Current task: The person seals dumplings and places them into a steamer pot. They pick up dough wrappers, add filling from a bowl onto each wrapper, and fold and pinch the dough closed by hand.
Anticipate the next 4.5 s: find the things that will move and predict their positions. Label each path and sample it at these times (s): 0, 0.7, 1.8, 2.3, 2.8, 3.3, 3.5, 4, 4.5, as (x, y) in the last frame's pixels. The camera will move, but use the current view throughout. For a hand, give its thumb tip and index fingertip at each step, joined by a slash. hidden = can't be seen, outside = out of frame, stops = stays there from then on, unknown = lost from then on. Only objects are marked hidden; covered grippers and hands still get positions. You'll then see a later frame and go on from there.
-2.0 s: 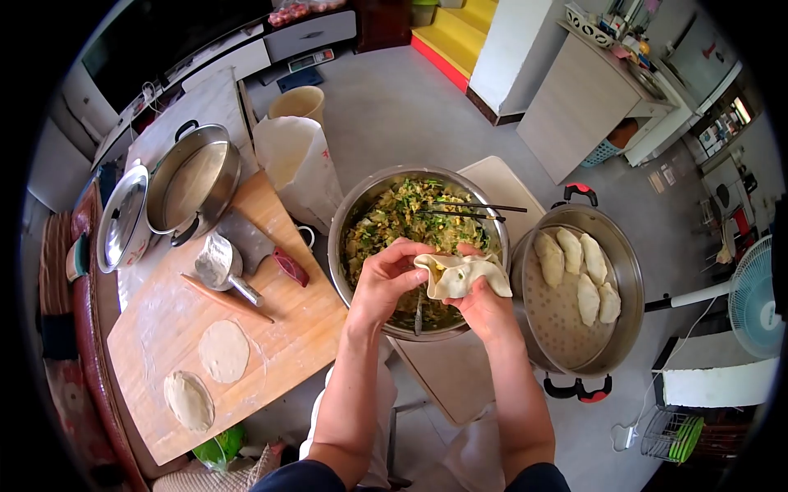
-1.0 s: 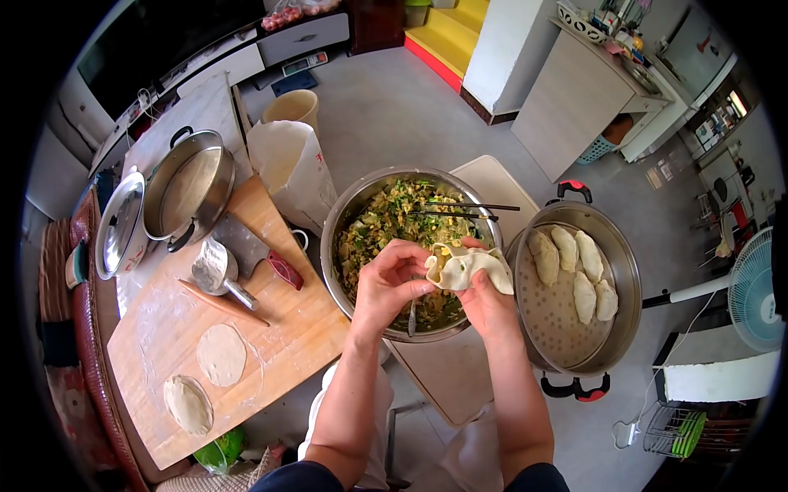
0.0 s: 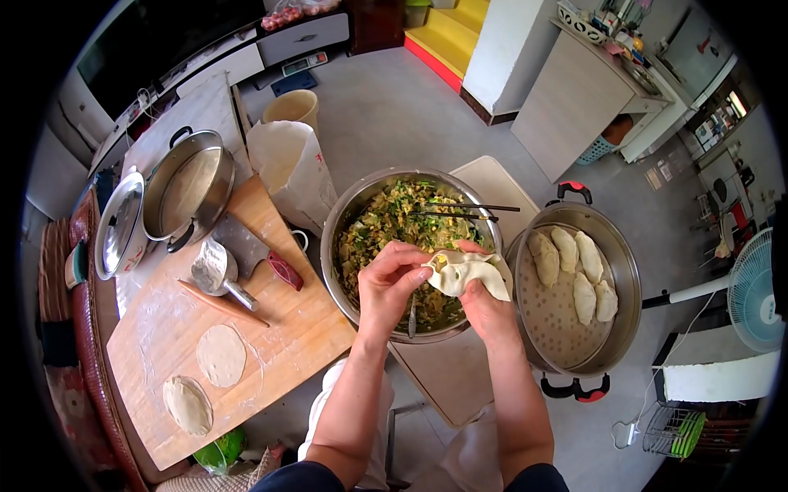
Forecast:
left hand: (431, 272)/(429, 258) (446, 281)/(434, 255) (432, 275)/(428, 259) (434, 276)/(431, 259) (443, 280)/(433, 256) (435, 272)/(431, 263) (441, 272)/(438, 257) (421, 268)/(415, 229) (432, 270)/(425, 255)
right hand: (475, 283)/(463, 242) (469, 281)/(468, 239) (449, 292)/(453, 246) (447, 293)/(453, 249) (445, 291)/(456, 245) (442, 292)/(453, 246) (445, 291)/(455, 245) (456, 285)/(464, 242) (455, 288)/(458, 241)

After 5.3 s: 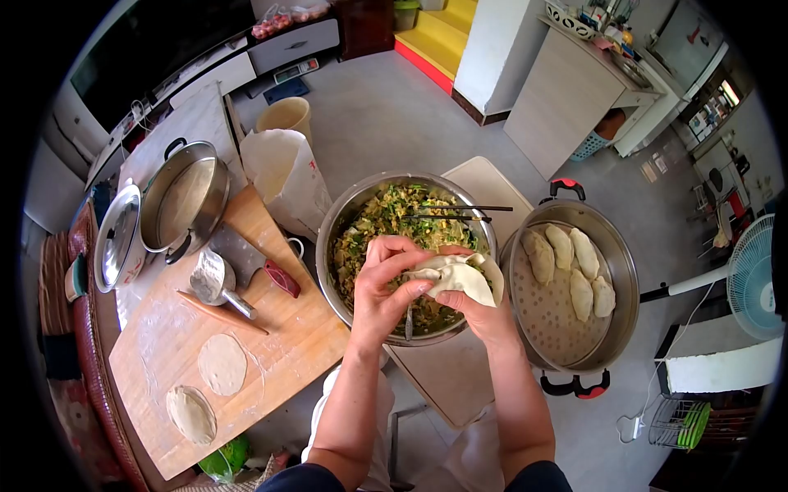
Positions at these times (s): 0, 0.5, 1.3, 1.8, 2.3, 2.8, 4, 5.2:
hand-pleated vegetable dumpling: (463, 278) (465, 280) (465, 283) (463, 284) (447, 291) (437, 281) (427, 282) (436, 284)
left hand: (435, 283)/(429, 257) (440, 286)/(433, 266) (444, 286)/(434, 264) (442, 281)/(433, 267) (443, 332)/(435, 244) (434, 308)/(434, 251) stops
right hand: (437, 295)/(445, 251) (434, 294)/(446, 252) (430, 298)/(442, 254) (428, 304)/(441, 254) (424, 311)/(434, 268) (430, 308)/(448, 256) (445, 284)/(450, 274) (482, 278)/(487, 245)

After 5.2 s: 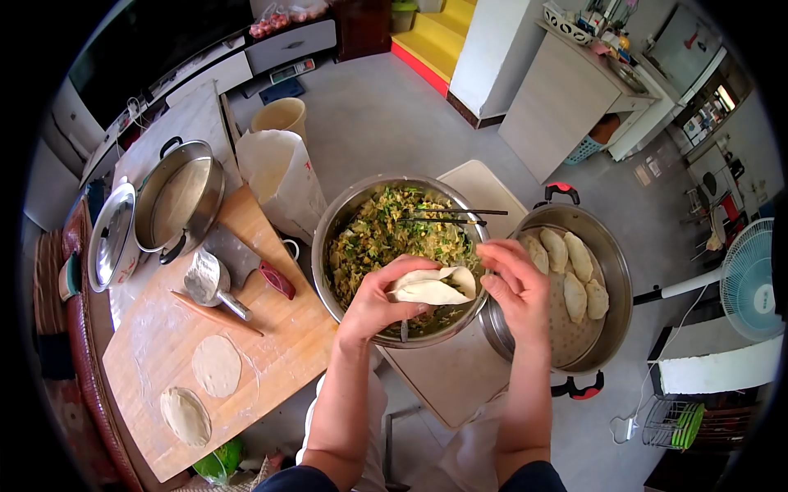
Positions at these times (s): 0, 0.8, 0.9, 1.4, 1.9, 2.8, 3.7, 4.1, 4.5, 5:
left hand: (429, 312)/(434, 265) (431, 311)/(434, 267) (432, 311)/(437, 267) (432, 307)/(433, 263) (433, 310)/(440, 267) (435, 310)/(442, 270) (434, 312)/(446, 271) (438, 310)/(441, 267) (445, 315)/(442, 274) (438, 306)/(437, 268)
right hand: (479, 281)/(483, 249) (467, 293)/(466, 266) (468, 289)/(468, 268) (472, 293)/(470, 275) (472, 284)/(472, 274) (467, 294)/(470, 277) (458, 288)/(462, 277) (452, 287)/(453, 274) (449, 290)/(449, 279) (448, 319)/(445, 265)

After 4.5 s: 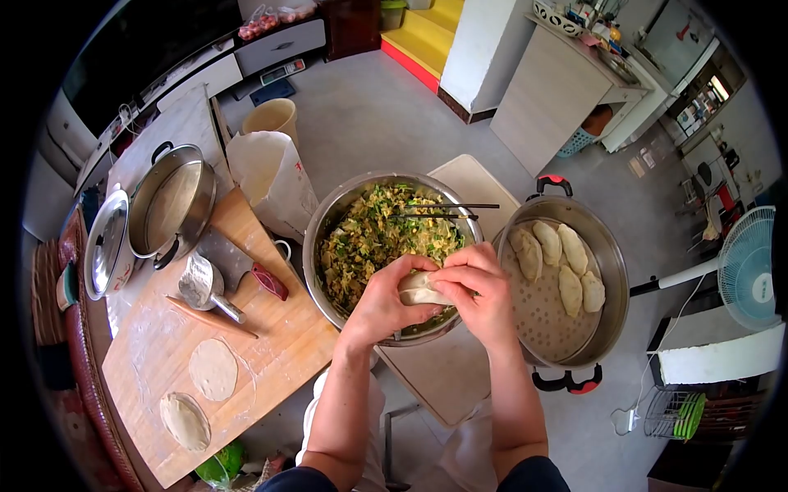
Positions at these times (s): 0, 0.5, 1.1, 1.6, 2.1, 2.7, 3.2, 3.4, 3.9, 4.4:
hand-pleated vegetable dumpling: (425, 289) (436, 286) (441, 285) (434, 271) (413, 267) (419, 275) (424, 281) (423, 283) (432, 291) (437, 299)
left hand: (437, 311)/(432, 271) (428, 303)/(427, 265) (424, 279)/(427, 266) (425, 316)/(421, 220) (423, 279)/(417, 226) (425, 279)/(420, 240) (424, 277)/(428, 242) (427, 275)/(429, 242) (438, 286)/(440, 255) (448, 294)/(451, 264)
right hand: (439, 286)/(439, 275) (439, 316)/(436, 261) (429, 304)/(433, 256) (446, 284)/(437, 248) (427, 277)/(422, 248) (441, 267)/(444, 250) (438, 270)/(441, 257) (437, 268)/(439, 254) (441, 278)/(437, 261) (439, 280)/(439, 272)

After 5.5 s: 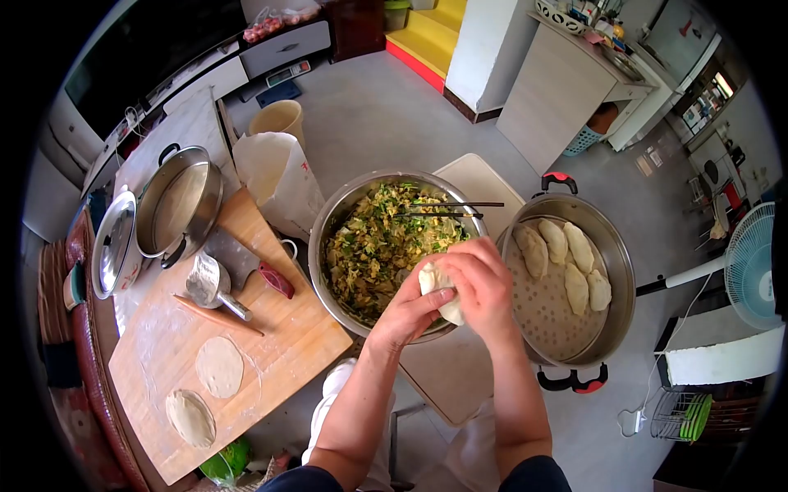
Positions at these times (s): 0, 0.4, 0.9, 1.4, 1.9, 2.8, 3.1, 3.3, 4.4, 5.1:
hand-pleated vegetable dumpling: (441, 292) (434, 281) (423, 276) (426, 273) (426, 273) (395, 259) (395, 261) (405, 268) (484, 316) (562, 291)
left hand: (449, 289)/(452, 257) (434, 290)/(435, 242) (429, 284)/(427, 239) (429, 284)/(424, 237) (424, 282)/(415, 232) (380, 263)/(375, 231) (390, 269)/(374, 229) (401, 281)/(386, 232) (461, 314)/(472, 277) (435, 259)/(430, 231)
right hand: (451, 267)/(447, 257) (456, 268)/(458, 257) (442, 276)/(446, 264) (444, 274)/(445, 256) (467, 257)/(467, 243) (430, 278)/(441, 260) (430, 278)/(444, 255) (418, 290)/(454, 233) (468, 332)/(498, 284) (553, 290)/(564, 285)

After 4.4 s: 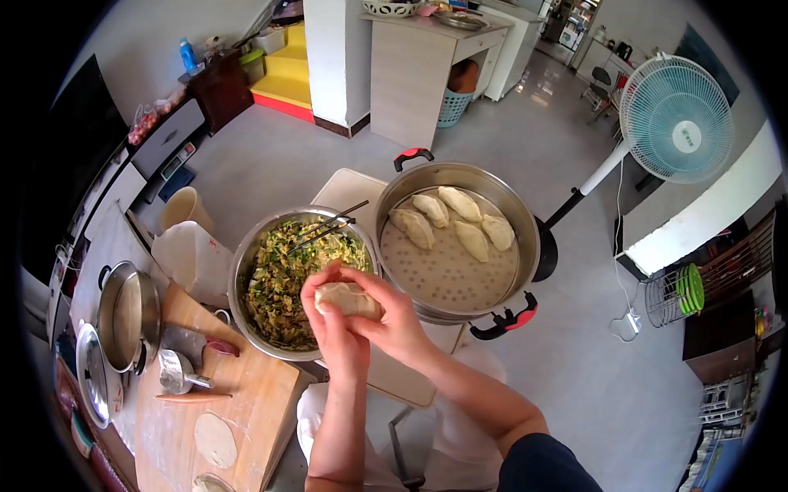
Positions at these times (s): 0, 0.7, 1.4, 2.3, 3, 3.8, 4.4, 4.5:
hand-pleated vegetable dumpling: (347, 300) (453, 249) (454, 251) (453, 258) stops
left hand: (317, 304)/(324, 273) (304, 273)/(299, 253) (288, 274)/(282, 255) (286, 274)/(278, 257) (270, 281)/(261, 264) (142, 451)/(133, 442) (212, 446)/(203, 443) (210, 444)/(203, 440)
right hand: (344, 318)/(347, 270) (442, 251)/(453, 243) (450, 255)/(460, 245) (454, 243)/(460, 229) (468, 217)/(474, 215) (454, 262)/(454, 244) (379, 309)/(365, 288) (332, 368)/(312, 352)

